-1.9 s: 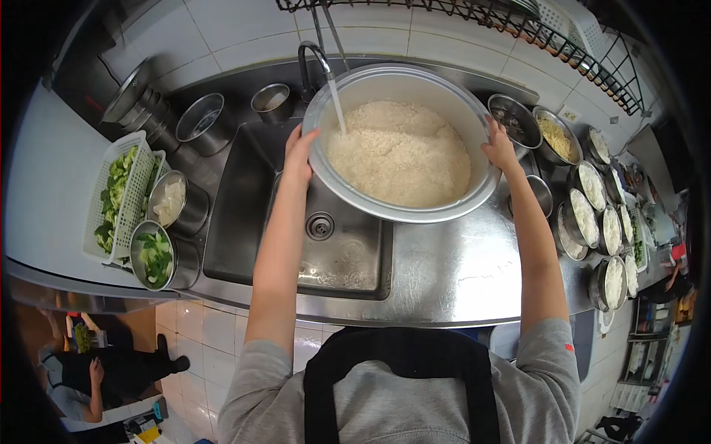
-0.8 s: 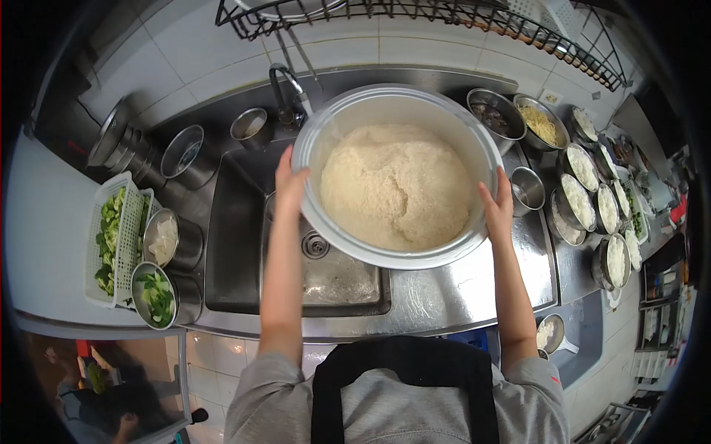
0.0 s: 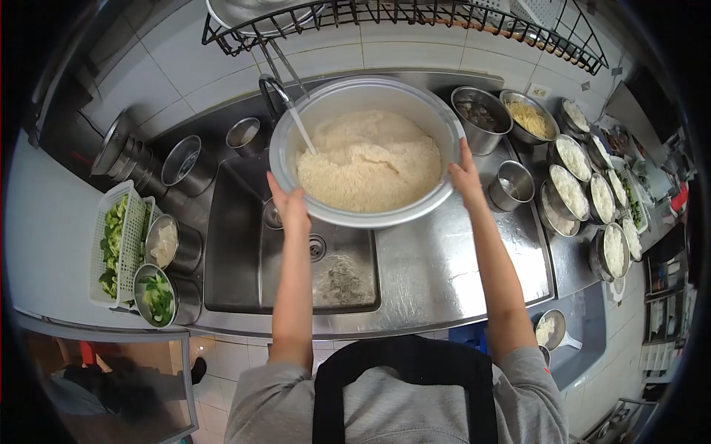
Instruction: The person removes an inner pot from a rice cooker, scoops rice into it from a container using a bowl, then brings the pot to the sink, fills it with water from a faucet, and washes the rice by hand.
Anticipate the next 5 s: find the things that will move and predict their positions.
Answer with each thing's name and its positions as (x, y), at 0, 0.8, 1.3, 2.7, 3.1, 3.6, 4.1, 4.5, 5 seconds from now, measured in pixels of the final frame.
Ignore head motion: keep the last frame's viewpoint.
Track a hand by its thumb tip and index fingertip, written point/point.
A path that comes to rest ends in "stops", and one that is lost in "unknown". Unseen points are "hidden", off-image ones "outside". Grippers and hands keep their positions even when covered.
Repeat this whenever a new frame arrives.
large metal rice cooker inner pot: (367, 152) (377, 162) (364, 162) (340, 156) (340, 157) (359, 154) (347, 152) (340, 151) (333, 151)
left hand: (300, 182)/(272, 165) (308, 191)/(274, 175) (288, 171)/(260, 165) (284, 165)/(268, 148) (283, 169)/(267, 153) (294, 151)/(282, 135) (293, 158)/(286, 135) (285, 161)/(277, 140) (284, 160)/(276, 140)
right hand: (449, 162)/(462, 137) (424, 326)/(403, 293) (375, 228)/(391, 212) (357, 201)/(355, 194) (339, 154)/(347, 153) (364, 170)/(376, 146) (328, 173)/(327, 151) (367, 128)/(382, 116) (355, 206)/(360, 196)

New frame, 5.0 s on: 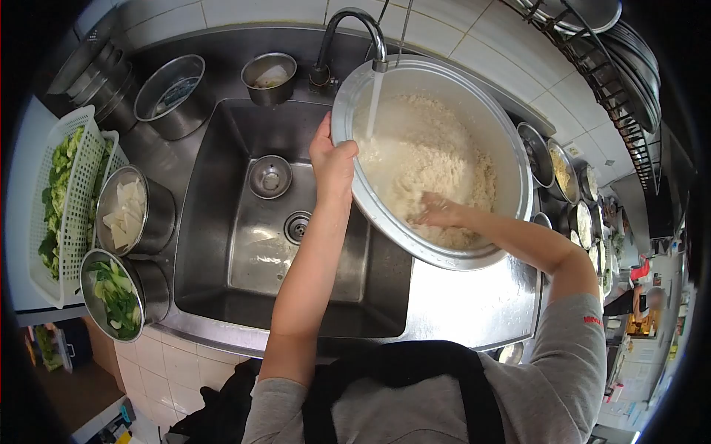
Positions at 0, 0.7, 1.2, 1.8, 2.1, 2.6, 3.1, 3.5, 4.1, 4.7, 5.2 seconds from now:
right hand: (412, 223)/(407, 206) (434, 132)/(441, 133) (377, 200)/(385, 178) (441, 127)/(446, 123) (431, 193)/(433, 194) (356, 142)/(369, 119) (400, 190)/(415, 152) (351, 131)/(347, 121) (459, 156)/(454, 170) (368, 163)/(376, 139) (448, 150)/(458, 147)

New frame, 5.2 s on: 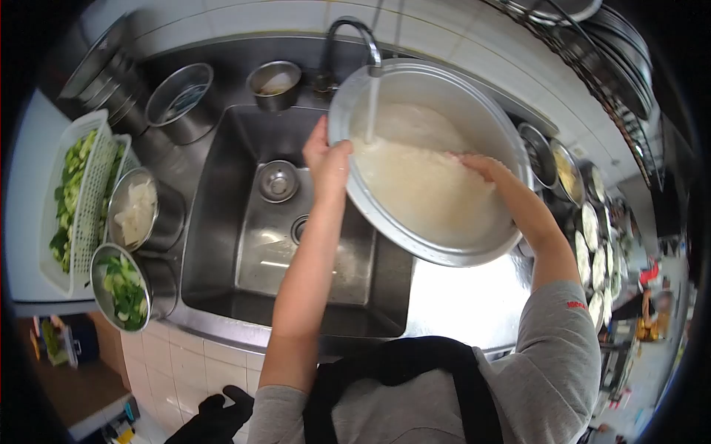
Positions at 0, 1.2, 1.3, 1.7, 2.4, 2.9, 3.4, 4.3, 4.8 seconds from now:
right hand: (448, 152)/(459, 149) (438, 186)/(449, 172) (418, 220)/(429, 182) (376, 177)/(386, 152) (452, 168)/(456, 180) (365, 181)/(378, 153) (425, 143)/(436, 126) (413, 140)/(416, 125) (431, 199)/(437, 202)

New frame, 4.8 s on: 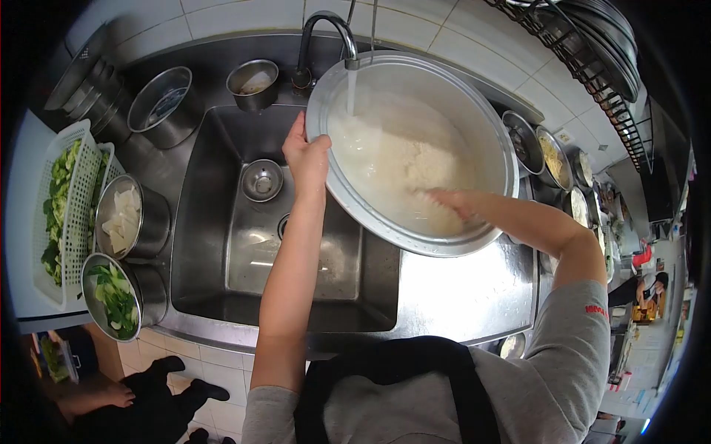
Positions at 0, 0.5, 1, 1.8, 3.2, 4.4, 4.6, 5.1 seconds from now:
large metal rice cooker inner pot: (412, 153) (406, 151) (410, 154) (420, 153) (428, 163) (429, 169) stops
left hand: (327, 135)/(316, 104) (325, 135)/(309, 106) (325, 135)/(315, 105) (347, 54)/(359, 49) (343, 151)/(328, 129) stops
right hand: (414, 190)/(422, 193) (364, 153)/(373, 136) (423, 157)/(430, 134) (383, 121)/(382, 99) (420, 140)/(427, 124) (417, 147)/(424, 121) (430, 207)/(434, 179) (357, 191)/(349, 164)

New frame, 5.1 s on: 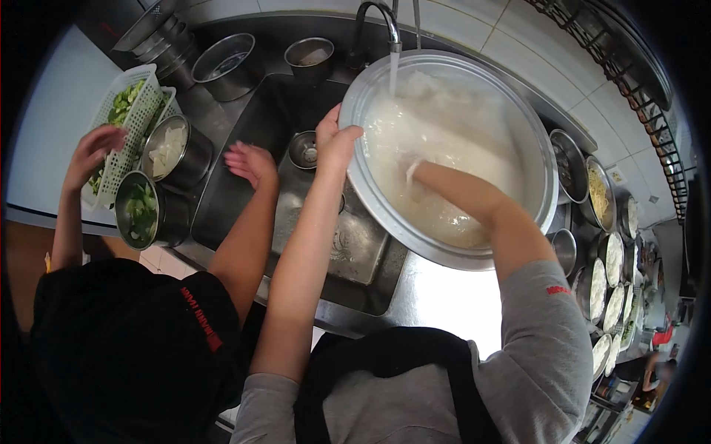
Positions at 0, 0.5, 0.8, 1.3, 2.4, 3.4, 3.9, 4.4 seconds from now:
large metal rice cooker inner pot: (448, 159) (448, 159) (449, 162) (430, 144) (420, 137) (445, 137) (447, 139) (451, 137)
left hand: (364, 127)/(358, 98) (362, 125)/(357, 98) (362, 125)/(358, 98) (361, 126)/(351, 96) (359, 124)/(349, 93) (372, 98)/(368, 71) (351, 69)/(357, 74) (375, 49)/(385, 57)
right hand: (385, 172)/(384, 147) (460, 133)/(477, 121) (449, 207)/(468, 183) (385, 153)/(397, 130) (397, 166)/(410, 141) (391, 142)/(390, 129) (483, 225)/(485, 233) (492, 219)/(539, 216)

